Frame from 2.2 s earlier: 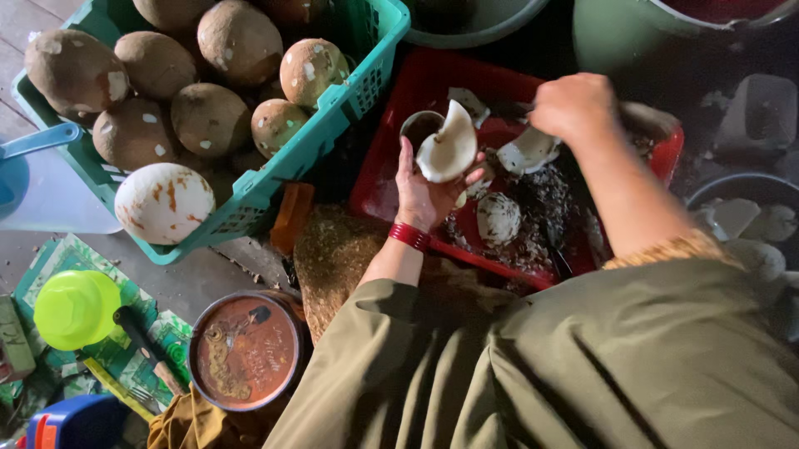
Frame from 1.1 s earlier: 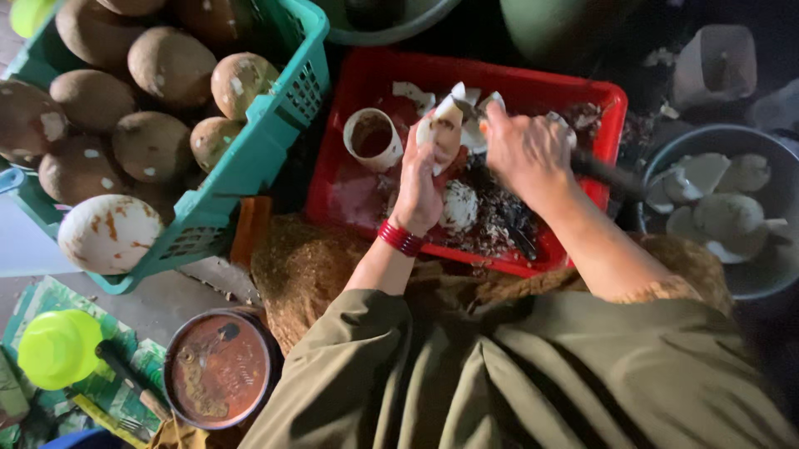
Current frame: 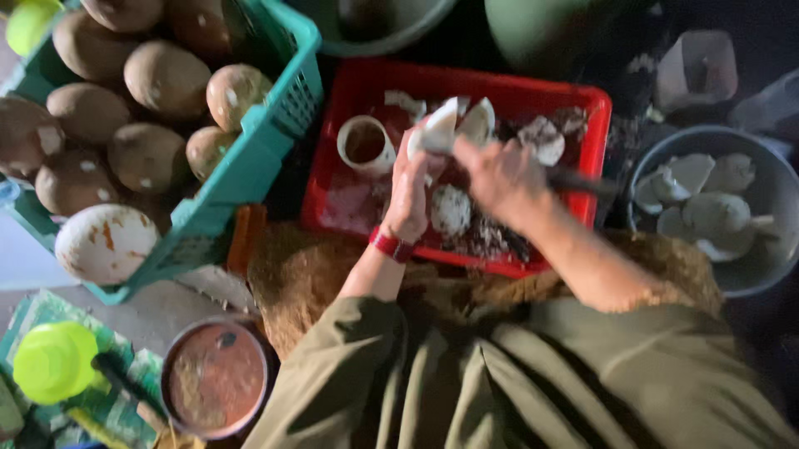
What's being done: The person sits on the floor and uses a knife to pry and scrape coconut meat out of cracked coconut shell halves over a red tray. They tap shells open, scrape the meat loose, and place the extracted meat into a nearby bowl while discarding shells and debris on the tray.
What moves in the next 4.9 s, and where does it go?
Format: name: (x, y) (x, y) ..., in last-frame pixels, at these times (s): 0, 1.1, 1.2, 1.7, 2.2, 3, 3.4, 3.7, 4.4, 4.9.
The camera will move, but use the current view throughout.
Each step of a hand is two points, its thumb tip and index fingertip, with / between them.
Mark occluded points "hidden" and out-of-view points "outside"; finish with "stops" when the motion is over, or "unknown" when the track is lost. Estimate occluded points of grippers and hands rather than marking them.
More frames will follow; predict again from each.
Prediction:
long-handled knife: (524, 170) (521, 186) (524, 185) (515, 183) (501, 205) (567, 190) (574, 194) (566, 190) (554, 181) (522, 180)
pointed coconut piece: (436, 130) (428, 137) (436, 130) (433, 143) (433, 147) (418, 140) (526, 372) (481, 287) (410, 153) (417, 161)
left hand: (429, 151)/(438, 118) (394, 132)/(421, 110) (396, 130)/(424, 107) (381, 135)/(432, 117) (392, 133)/(431, 122) (420, 168)/(412, 113) outside/(610, 336) outside/(606, 408) (346, 216)/(398, 137) (380, 146)/(410, 133)
right hand: (483, 145)/(470, 153) (475, 179)/(470, 179) (482, 168)/(476, 167) (447, 175)/(457, 180) (455, 178)/(460, 186) (508, 158)/(518, 166) (502, 161)/(516, 163) (494, 162)/(510, 165) (489, 154)/(496, 173) (463, 163)/(469, 157)

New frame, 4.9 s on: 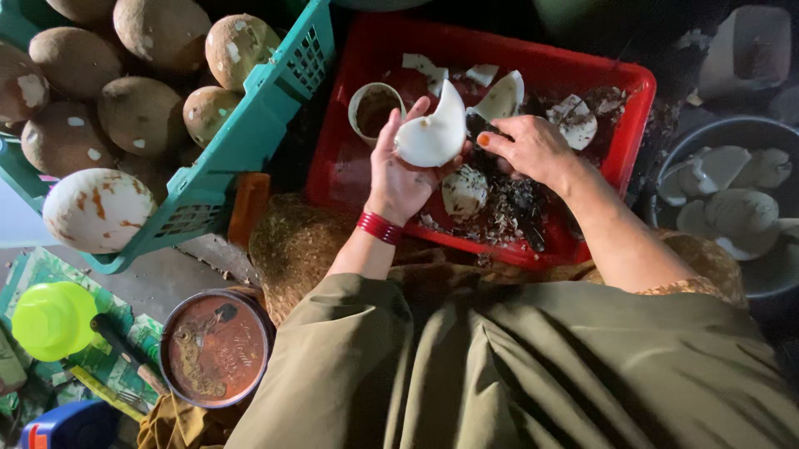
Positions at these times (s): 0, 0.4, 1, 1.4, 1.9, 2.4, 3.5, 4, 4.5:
long-handled knife: (543, 160) (558, 165) (561, 156) (563, 147) (522, 166) (557, 154) (571, 160) (570, 163) (542, 190)
pointed coconut piece: (433, 132) (458, 130) (446, 130) (454, 127) (436, 114) (443, 124) (463, 144) (461, 149) (451, 151)
left hand: (394, 113)/(427, 100) (428, 120)/(448, 103) (413, 120)/(436, 97) (409, 121)/(444, 101) (390, 105)/(435, 84) (419, 110)/(437, 88) (434, 130)/(460, 122) (436, 132)/(466, 125) (420, 128)/(455, 123)
right hand: (481, 137)/(487, 129) (487, 153)/(492, 158) (479, 130)/(484, 137) (470, 121)/(483, 132) (455, 176)/(463, 168) (485, 144)/(484, 133) (485, 174)/(493, 174) (481, 181)/(491, 183) (453, 187)/(474, 206)

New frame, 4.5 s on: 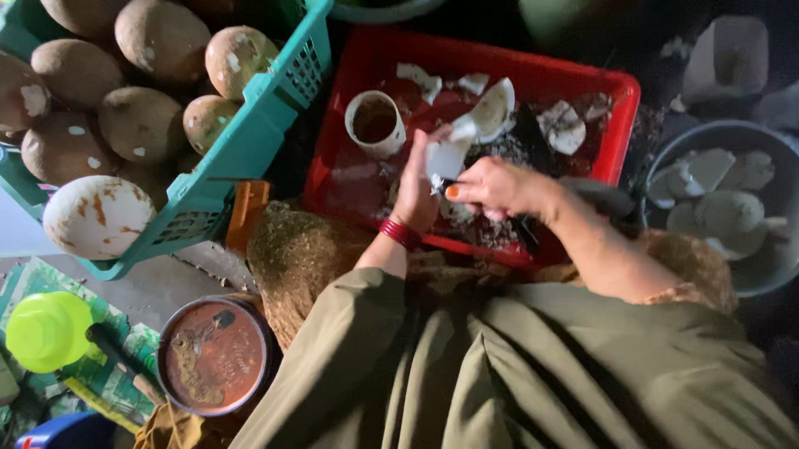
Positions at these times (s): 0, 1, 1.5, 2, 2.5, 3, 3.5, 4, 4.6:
long-handled knife: (534, 193) (581, 217) (578, 224) (581, 208) (570, 214) (585, 218) (592, 213) (590, 184) (559, 148)
pointed coconut piece: (446, 157) (374, 111) (356, 105) (380, 112) (416, 121) (390, 105) outside hidden hidden
curved coconut piece: (487, 112) (487, 112) (487, 112) (487, 112) (487, 112) (487, 112) (487, 112) (483, 118) (505, 147)
left hand: (415, 135)/(449, 130) (339, 109)/(364, 96) (333, 113)/(351, 99) (362, 122)/(371, 113) (413, 138)/(405, 118) (387, 124)/(381, 103) outside (467, 143)/(444, 126) (479, 166)/(457, 139)
right hand: (448, 192)/(469, 211) (500, 167)/(514, 178) (524, 204)/(518, 194) (533, 188)/(521, 166) (518, 214)/(524, 170) (531, 201)/(542, 174) (536, 187)/(550, 166) (554, 156)/(547, 157) (526, 121)/(529, 119)

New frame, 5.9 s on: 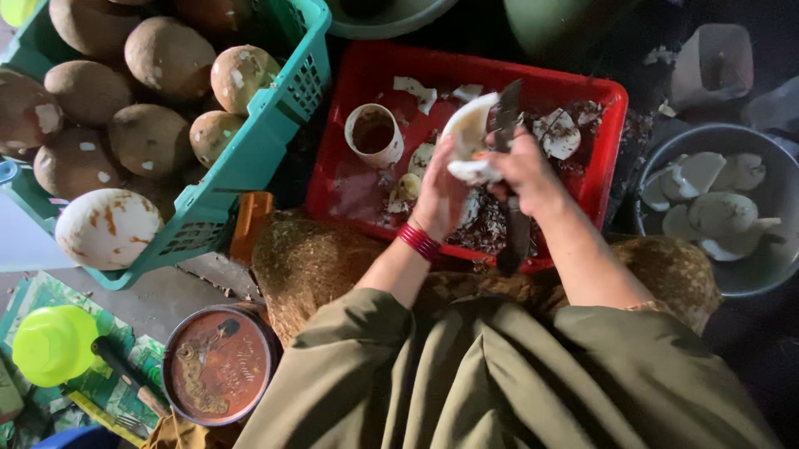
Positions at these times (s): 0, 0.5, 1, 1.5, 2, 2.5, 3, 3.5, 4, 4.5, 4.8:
long-handled knife: (509, 177) (555, 170) (532, 195) (549, 184) (550, 180) (549, 184) (551, 192) (551, 183) (529, 207) (519, 196) (502, 187)
curved coconut piece: (467, 137) (454, 153) (449, 156) (448, 153) (446, 145) (448, 145) (455, 155) (449, 163) (447, 160) (437, 161) (455, 147)
left hand: (444, 138)/(465, 128) (439, 156)/(448, 140) (442, 164)/(445, 143) (443, 166)/(436, 132) (445, 166)/(433, 126) (449, 163)/(437, 129) (453, 176)/(440, 133) (428, 139)/(442, 122) (420, 131)/(447, 117) (412, 130)/(445, 120) (436, 138)/(456, 135)
right hand: (478, 152)/(476, 122) (487, 142)/(497, 149) (478, 164)/(481, 167) (489, 170)/(493, 162) (496, 154)/(498, 156) (507, 153)/(485, 143) (490, 163)/(490, 162) (487, 170)/(489, 181) (478, 184)/(479, 188) (456, 193)/(458, 196) (466, 153)/(474, 160)

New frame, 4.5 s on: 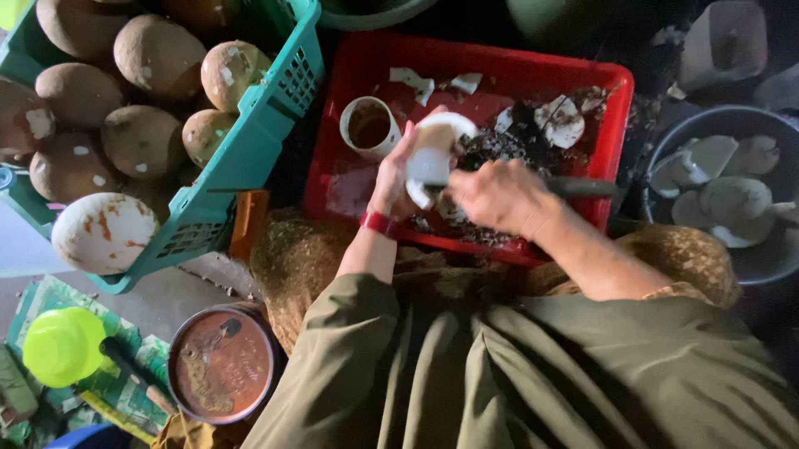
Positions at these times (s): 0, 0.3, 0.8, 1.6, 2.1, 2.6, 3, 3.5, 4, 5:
long-handled knife: (522, 187) (504, 178) (521, 195) (515, 195) (524, 199) (591, 149) (587, 136) (573, 149) (538, 186) (521, 174)
curved coconut piece: (434, 155) (453, 139) (445, 129) (441, 130) (442, 133) hidden hidden hidden hidden hidden
small rounded coconut piece: (452, 210) (452, 210) (452, 210) (452, 210) (452, 210) (452, 210) (461, 193) (459, 190) (437, 161) (437, 156)
left hand: (410, 123)/(444, 110) (435, 130)/(456, 125) (414, 114)/(432, 90) (405, 114)/(425, 94) (412, 117)/(421, 99) (413, 29)/(399, 4) (466, 212)/(436, 180) (457, 202)/(448, 167) (419, 149)/(429, 135) (401, 125)/(438, 111)
right hand: (456, 185)/(459, 188) (466, 144)/(475, 151) (473, 168)/(473, 166) (461, 167)/(463, 166) (478, 183)/(473, 181) (543, 116)/(562, 120) (547, 118)/(565, 114) (532, 129)/(548, 121) (467, 166)/(478, 168) (453, 161)/(468, 168)

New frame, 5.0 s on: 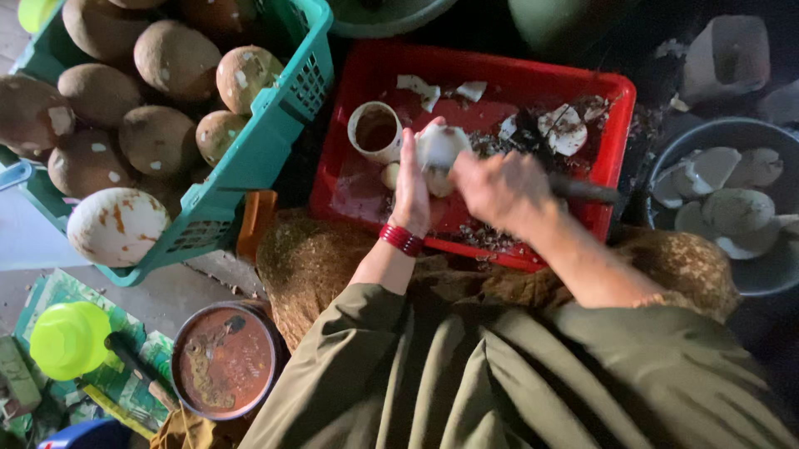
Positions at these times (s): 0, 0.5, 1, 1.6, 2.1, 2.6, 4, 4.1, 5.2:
long-handled knife: (524, 181) (535, 179) (533, 208) (529, 170) (519, 190) (524, 199) (501, 208) (516, 189) (551, 186)
left hand: (407, 131)/(444, 118) (416, 129)/(440, 117) (409, 129)/(426, 114) (408, 135)/(452, 134) (401, 132)/(436, 115) (405, 132)/(434, 115) (404, 136)/(440, 112) (399, 127)/(437, 121) (395, 131)/(431, 118)
right hand: (457, 167)/(472, 174) (489, 163)/(483, 167) (475, 189)/(473, 197) (472, 147)/(479, 134) (451, 175)/(463, 178) (456, 172)/(470, 178) (442, 177)/(459, 184) (452, 165)/(462, 162) (459, 176)/(470, 177)

